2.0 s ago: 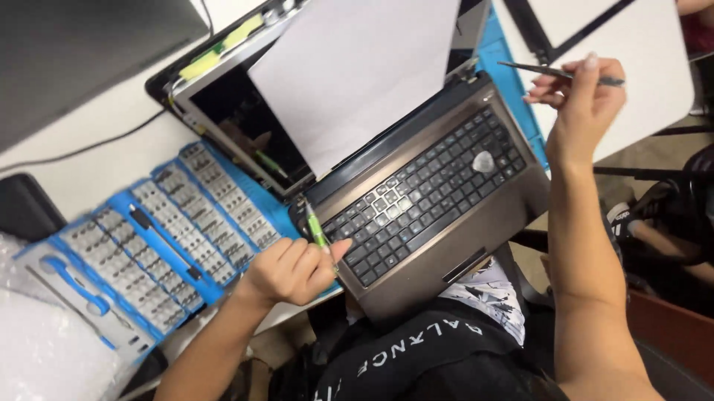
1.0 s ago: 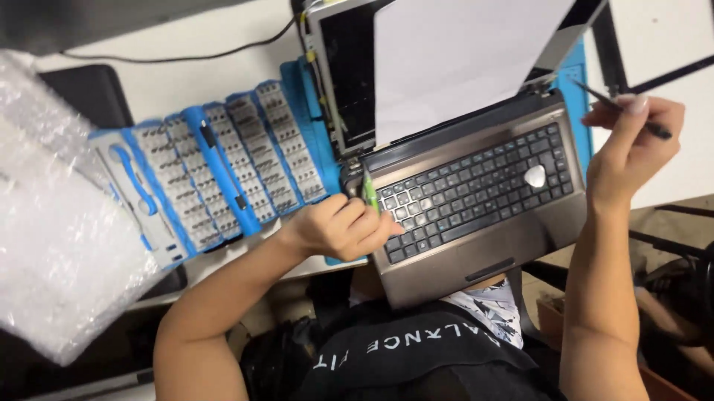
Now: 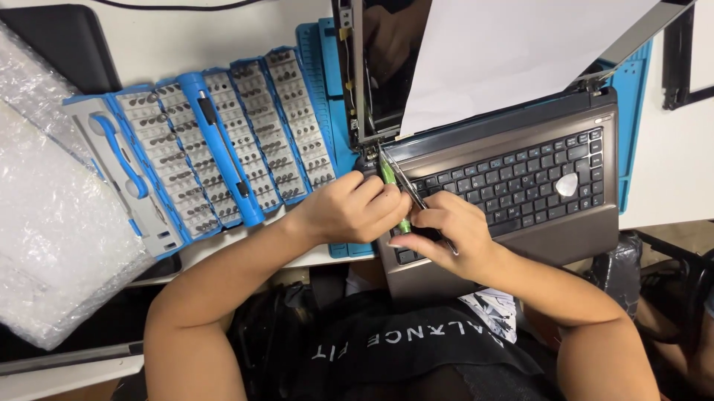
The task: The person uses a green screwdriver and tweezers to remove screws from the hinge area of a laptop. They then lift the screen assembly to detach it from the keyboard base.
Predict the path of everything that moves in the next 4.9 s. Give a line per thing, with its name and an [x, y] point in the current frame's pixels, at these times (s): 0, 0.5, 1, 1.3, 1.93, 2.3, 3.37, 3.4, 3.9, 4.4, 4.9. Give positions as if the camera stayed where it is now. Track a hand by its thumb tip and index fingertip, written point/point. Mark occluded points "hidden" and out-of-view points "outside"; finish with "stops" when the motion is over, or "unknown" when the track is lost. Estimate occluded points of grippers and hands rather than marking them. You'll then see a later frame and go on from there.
black tweezers: [422, 204] [422, 200] [430, 195] [433, 190] [434, 190] [443, 191] [447, 184] [446, 184] [444, 185] [442, 186] [437, 191]
left hand: [401, 211]/[391, 198] [401, 202]/[396, 194] [405, 197]/[397, 192] [403, 195]/[406, 186] [402, 201]/[416, 191] [401, 197]/[413, 190] [406, 203]/[412, 195] [406, 203]/[411, 196] [403, 206]/[404, 200] [408, 206]/[402, 203] [406, 203]/[410, 195]
right hand: [398, 238]/[415, 223] [400, 240]/[418, 222] [403, 238]/[425, 215] [406, 235]/[430, 214] [406, 235]/[431, 213] [409, 233]/[436, 212] [411, 231]/[444, 205] [410, 231]/[442, 205] [409, 229]/[440, 205] [408, 230]/[439, 205] [407, 232]/[433, 211]

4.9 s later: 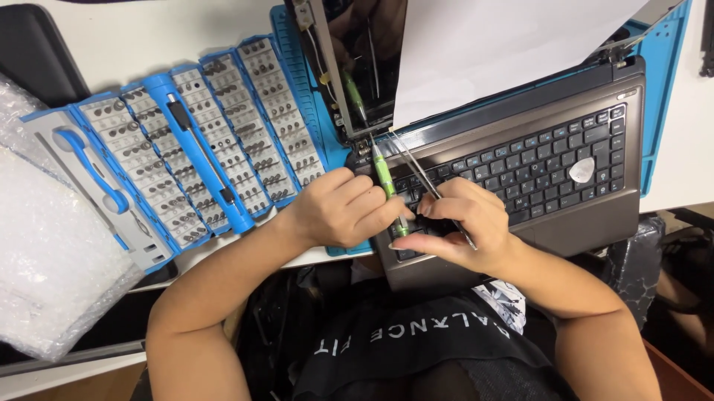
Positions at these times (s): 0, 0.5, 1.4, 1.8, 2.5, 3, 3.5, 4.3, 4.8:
green screwdriver: [387, 185] [380, 187] [370, 190] [367, 185] [357, 190] [366, 186] [367, 187] [369, 189] [364, 189]
black tweezers: [433, 192] [439, 189] [434, 190] [430, 189] [438, 182] [419, 184] [428, 191] [433, 203] [429, 196]
left hand: [398, 209]/[403, 198] [389, 214]/[410, 201] [385, 222]/[386, 209] [390, 231]/[378, 216] [369, 219]/[377, 209] [378, 229]/[371, 215] [387, 233]/[382, 212] [384, 222]/[388, 210] [382, 233]/[383, 213]
right hand: [402, 236]/[429, 214] [403, 238]/[434, 215] [404, 240]/[435, 219] [396, 242]/[430, 220] [404, 240]/[441, 210] [391, 244]/[422, 211] [400, 242]/[426, 221] [403, 242]/[427, 241] [399, 242]/[430, 232]

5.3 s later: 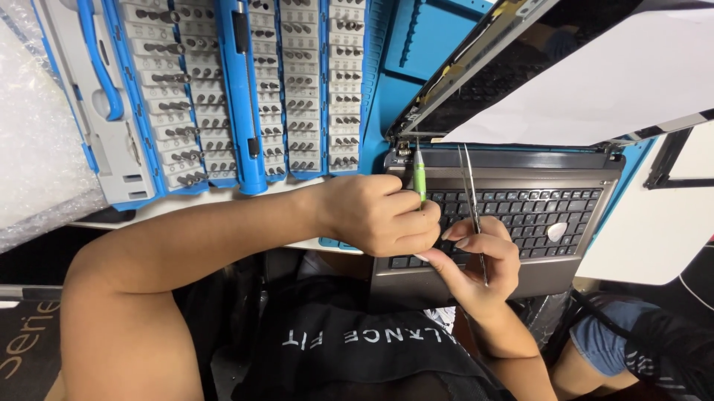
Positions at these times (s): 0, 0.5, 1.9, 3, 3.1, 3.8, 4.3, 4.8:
green screwdriver: [421, 192] [420, 189] [422, 186] [420, 214] [420, 213] [409, 206] [409, 123] [410, 145]
black tweezers: [474, 214] [497, 202] [472, 183] [495, 172] [497, 170] [488, 153] [498, 166] [484, 174]
left hand: [434, 243]/[430, 221] [426, 230]/[424, 223] [430, 222]/[421, 224] [420, 273]/[423, 252] [421, 274]/[426, 253] [439, 198]/[440, 168] [422, 107]/[440, 64] [378, 120]/[445, 88]
right hand: [423, 251]/[465, 249] [502, 244]/[494, 231] [486, 210]/[465, 188] [532, 186]/[499, 179] [533, 180]/[499, 174] [494, 156]/[496, 150] [506, 176]/[510, 159] [488, 183]/[487, 170]

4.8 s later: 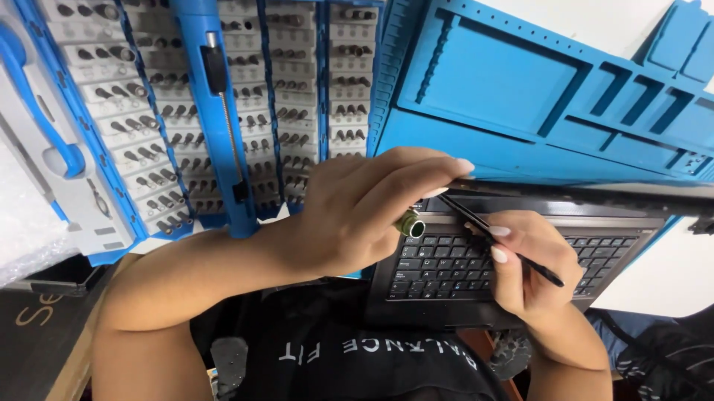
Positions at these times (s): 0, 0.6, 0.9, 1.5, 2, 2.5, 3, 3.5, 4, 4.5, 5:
green screwdriver: [411, 224] [403, 244] [408, 244] [404, 253] [406, 250] [409, 265] [408, 269] [413, 274] [406, 274] [404, 277] [408, 272]
black tweezers: [500, 238] [505, 246] [501, 253] [501, 262] [490, 261] [531, 286] [507, 265] [514, 261] [491, 259] [497, 266] [510, 293]
brown and black laptop: [519, 221] [511, 236] [510, 235] [511, 244] [512, 243] [515, 247] [518, 244] [521, 242] [515, 244] [515, 249] [516, 242]
left hand: [377, 177]/[459, 169] [420, 192]/[457, 190] [418, 186]/[464, 185] [439, 208]/[461, 188] [438, 205]/[465, 184] [448, 216]/[470, 202] [440, 219]/[470, 206] [428, 198]/[479, 208] [419, 203]/[471, 208] [441, 223]/[465, 209] [421, 201]/[467, 209]
right hand: [503, 250]/[505, 234] [501, 262]/[495, 241] [494, 259]/[489, 249] [489, 273]/[477, 252] [473, 259]/[462, 234] [533, 291]/[515, 286] [511, 279]/[509, 261] [515, 270]/[518, 252] [479, 269]/[491, 248] [486, 268]/[481, 240] [509, 306]/[502, 290]

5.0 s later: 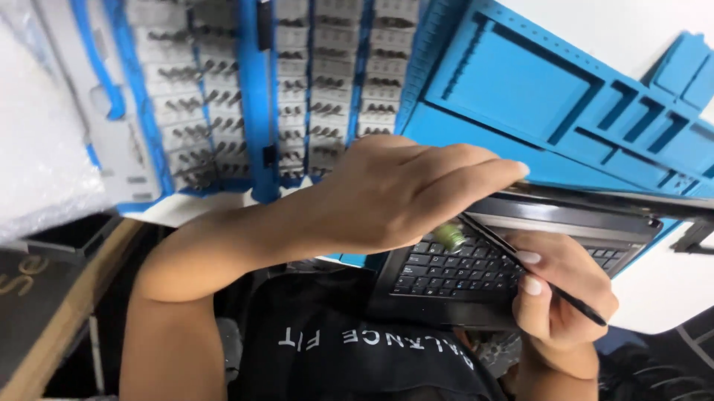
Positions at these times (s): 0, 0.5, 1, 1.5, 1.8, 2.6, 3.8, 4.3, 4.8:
green screwdriver: [447, 234] [439, 219] [416, 260] [353, 337] [349, 315] [342, 380] outside outside outside
black tweezers: [532, 267] [539, 298] outside hidden hidden outside outside [487, 249] [479, 238]
brown and black laptop: [530, 228] [502, 249] [553, 329] [513, 370] [498, 366] [525, 371] outside outside outside
left hand: [462, 169]/[515, 170] [489, 190]/[489, 169] [475, 231]/[475, 231] [404, 306]/[407, 303] [393, 304]/[388, 286] [408, 337]/[389, 333] outside outside outside
right hand: [533, 278]/[523, 266] [546, 312]/[552, 298] outside unknown

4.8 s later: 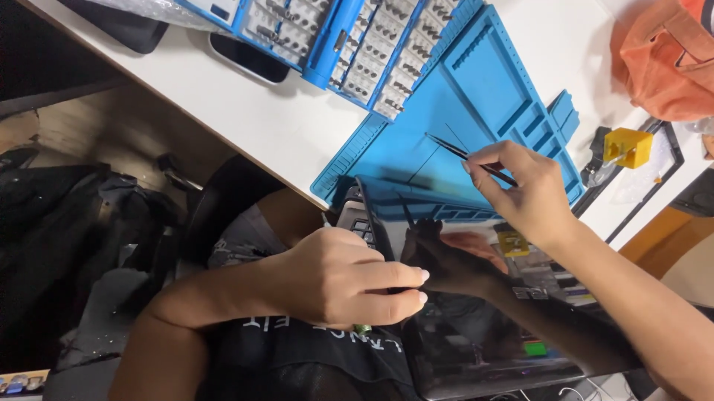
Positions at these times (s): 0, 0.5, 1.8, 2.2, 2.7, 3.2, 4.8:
green screwdriver: [363, 329] [364, 329] [408, 317] [432, 329] [429, 308] [468, 162] hidden
black tweezers: [474, 160] [472, 164] [567, 286] [553, 282] [521, 335] [507, 324] [502, 319]
brown and black laptop: [496, 295] [502, 299] [491, 290] [506, 289] [516, 293] [520, 257] [536, 252]
left hand: [409, 292]/[413, 299] [409, 295]/[416, 302] [444, 276]/[438, 262] [463, 298]/[455, 280] [464, 280]/[451, 263] [500, 154]/[469, 165] [636, 120]/[629, 88]
right hand: [473, 167]/[476, 167] [477, 166]/[476, 176] [564, 290]/[563, 290] [548, 282]/[549, 283] [517, 342]/[519, 338] [504, 336]/[502, 332] [492, 326]/[494, 323]

